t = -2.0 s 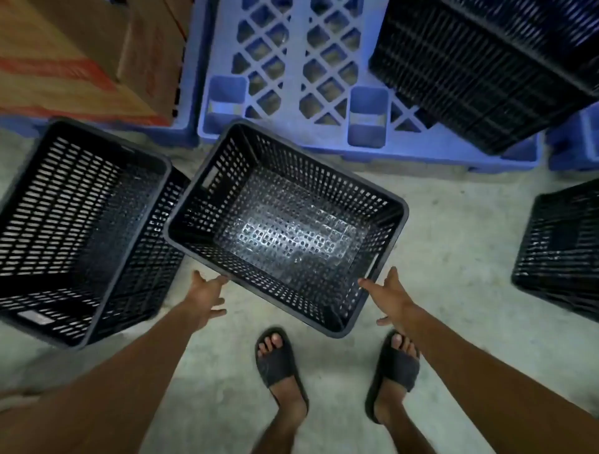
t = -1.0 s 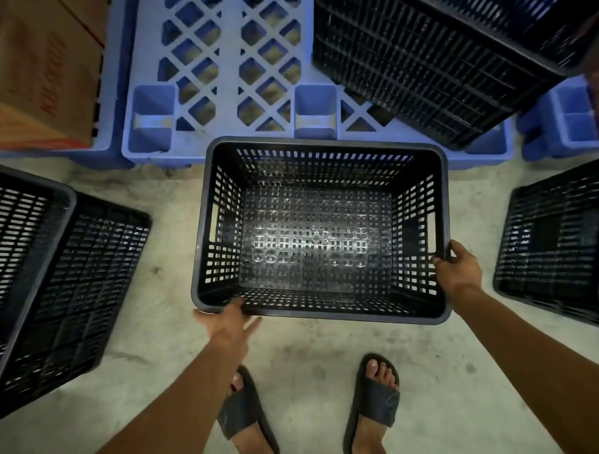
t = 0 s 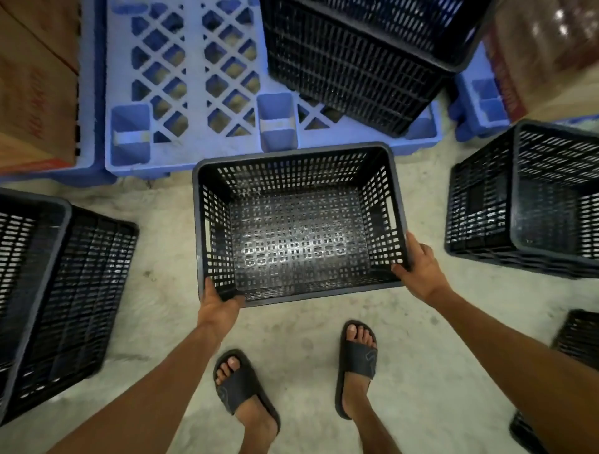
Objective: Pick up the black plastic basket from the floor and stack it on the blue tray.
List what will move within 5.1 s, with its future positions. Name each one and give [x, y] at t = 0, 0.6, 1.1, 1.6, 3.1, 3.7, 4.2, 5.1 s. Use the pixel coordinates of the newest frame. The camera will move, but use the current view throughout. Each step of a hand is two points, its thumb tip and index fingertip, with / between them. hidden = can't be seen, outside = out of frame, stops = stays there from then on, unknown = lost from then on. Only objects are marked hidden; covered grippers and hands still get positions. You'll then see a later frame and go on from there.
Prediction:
black plastic basket: [301, 227] [360, 240] stops
black plastic basket: [566, 374] [566, 374] [589, 411] [541, 373] [359, 198] [295, 200] [295, 196] [299, 195]
left hand: [242, 298]/[221, 273] [510, 369]/[482, 333] outside outside [380, 301]/[353, 280] [279, 309]/[233, 313] [271, 348]/[233, 319] [252, 336]/[245, 315]
right hand: [392, 268]/[406, 234] outside outside outside outside [484, 180]/[494, 150] [416, 332]/[382, 305] [435, 233]/[452, 187]

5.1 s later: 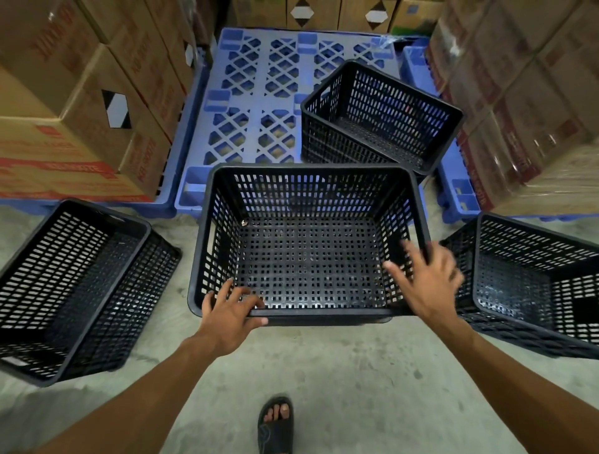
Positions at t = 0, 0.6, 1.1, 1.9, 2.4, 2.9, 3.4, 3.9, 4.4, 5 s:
black plastic basket: [311, 245] [319, 251] [312, 251] [325, 336] stops
black plastic basket: [529, 286] [529, 286] [529, 286] [529, 286] [529, 286] [522, 284] [579, 297] outside [527, 211] [331, 193]
left hand: [267, 316]/[264, 306] [268, 324]/[259, 316] [266, 304]/[230, 265] [364, 285]/[334, 251] [563, 299]/[544, 278] [476, 289]/[462, 279] [517, 281]/[519, 273] outside/[593, 218] [398, 196]/[378, 186] [140, 194]/[130, 193]
right hand: [387, 266]/[402, 242] [420, 301]/[436, 250] [415, 309]/[436, 251] [453, 285]/[469, 270] outside outside outside outside outside [567, 261]/[586, 247]

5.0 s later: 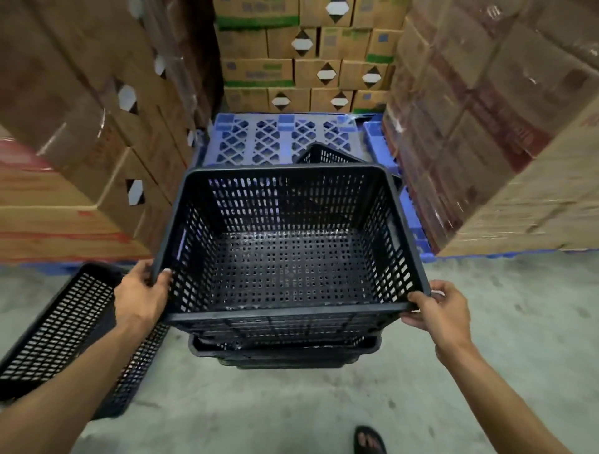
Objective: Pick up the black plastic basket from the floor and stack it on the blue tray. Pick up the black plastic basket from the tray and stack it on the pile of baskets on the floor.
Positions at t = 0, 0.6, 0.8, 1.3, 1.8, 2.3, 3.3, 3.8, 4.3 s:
black plastic basket: [292, 255] [290, 262] [288, 261] [290, 265] [268, 279] stops
black plastic basket: [332, 156] [332, 156] [332, 156] [332, 156] [332, 156] [332, 156] [332, 156] [344, 186] [368, 150]
left hand: [168, 270]/[160, 269] [155, 285]/[150, 280] [157, 287]/[146, 284] [159, 288]/[147, 281] [283, 268]/[259, 247] [464, 173]/[444, 162] [387, 198]/[371, 208] [347, 222]/[334, 225] [358, 186]/[356, 190]
right hand: [413, 297]/[421, 288] [404, 318]/[414, 302] [390, 306]/[411, 270] [386, 288]/[421, 262] [419, 296]/[443, 258] [571, 196]/[572, 177] [416, 175]/[422, 179] [381, 209]/[387, 213] [406, 170]/[407, 164]

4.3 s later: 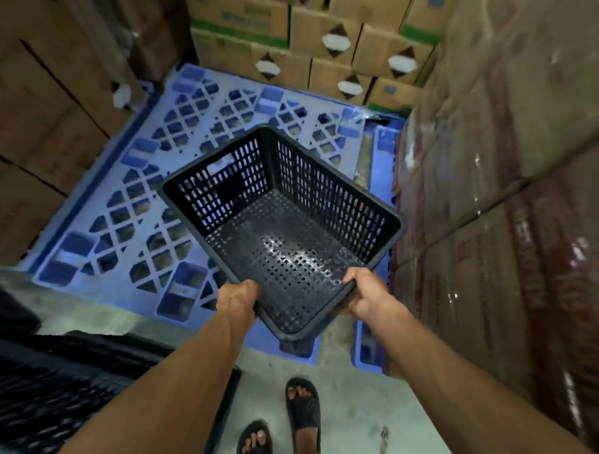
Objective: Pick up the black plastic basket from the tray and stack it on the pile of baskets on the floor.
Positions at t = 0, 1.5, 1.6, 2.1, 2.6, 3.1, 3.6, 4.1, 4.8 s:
black plastic basket: [281, 236] hidden hidden hidden hidden hidden hidden hidden [278, 206]

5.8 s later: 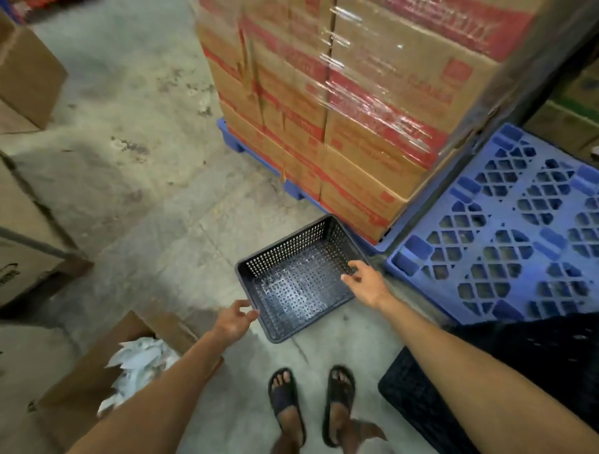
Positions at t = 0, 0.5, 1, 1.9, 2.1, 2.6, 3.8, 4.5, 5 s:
black plastic basket: [301, 278] [301, 277] [306, 278] [286, 188] [298, 118] hidden hidden hidden hidden
left hand: [258, 313]/[250, 310] [269, 313]/[252, 305] [258, 316]/[253, 308] [103, 167]/[96, 160] [0, 26]/[5, 52] unknown
right hand: [340, 278]/[347, 268] [346, 281]/[358, 262] [369, 272]/[372, 268] [480, 218]/[504, 209] outside unknown

